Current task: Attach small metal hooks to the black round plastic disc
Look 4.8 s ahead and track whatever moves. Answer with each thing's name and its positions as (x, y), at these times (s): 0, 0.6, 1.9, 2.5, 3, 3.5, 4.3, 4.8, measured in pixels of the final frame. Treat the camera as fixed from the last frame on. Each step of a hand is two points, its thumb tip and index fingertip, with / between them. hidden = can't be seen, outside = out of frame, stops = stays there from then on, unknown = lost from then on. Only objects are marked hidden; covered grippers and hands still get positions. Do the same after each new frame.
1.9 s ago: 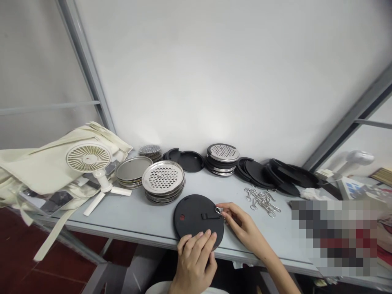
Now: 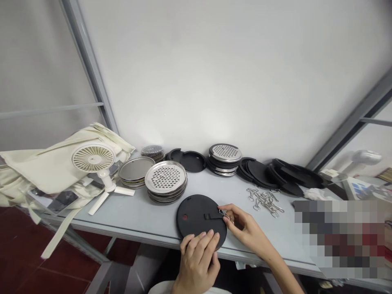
small metal hook: (222, 212) (223, 211) (225, 212) (226, 212) (230, 214) stops
left hand: (215, 250)/(218, 235) (215, 250)/(219, 235) (215, 249)/(219, 235) (215, 249)/(219, 235) (215, 249)/(219, 235) (221, 248)/(224, 234) (226, 248)/(228, 232) (226, 249)/(228, 232)
right hand: (224, 216)/(220, 210) (226, 213)/(220, 209) (225, 212)/(221, 209) (226, 211)/(222, 210) (231, 207)/(231, 211) (228, 208)/(228, 211) (229, 207)/(230, 214) (229, 208)/(232, 213)

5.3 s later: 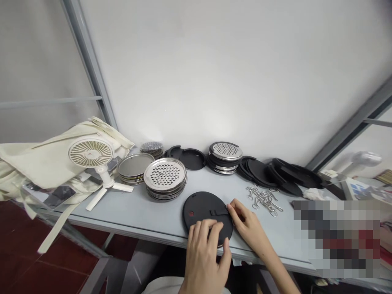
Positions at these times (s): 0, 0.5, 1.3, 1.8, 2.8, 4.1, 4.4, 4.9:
left hand: (221, 236)/(225, 223) (229, 234)/(222, 207) (227, 229)/(221, 206) stops

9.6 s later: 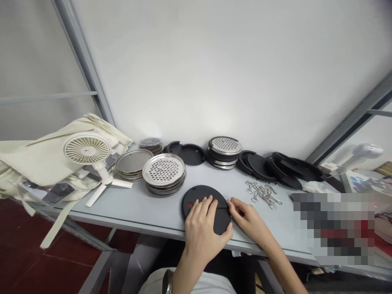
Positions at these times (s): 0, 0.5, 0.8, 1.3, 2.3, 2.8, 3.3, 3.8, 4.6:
small metal hook: (228, 203) (229, 203) (231, 208) (232, 211) (230, 206) stops
right hand: (227, 202)/(238, 215) (229, 201)/(231, 209) (230, 202)/(232, 210) (230, 201)/(234, 213) (228, 201)/(236, 213) (227, 202)/(230, 208) (228, 202)/(227, 204) (229, 207)/(227, 203) (228, 208)/(229, 207)

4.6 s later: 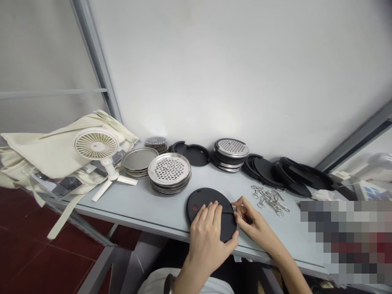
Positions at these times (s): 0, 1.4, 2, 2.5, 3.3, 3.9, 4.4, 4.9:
right hand: (234, 211)/(235, 211) (235, 207)/(230, 204) (235, 211)/(234, 208) (235, 210)/(233, 206) (235, 209)/(232, 204) (236, 211)/(231, 204) (235, 210)/(234, 206) (237, 206)/(235, 204)

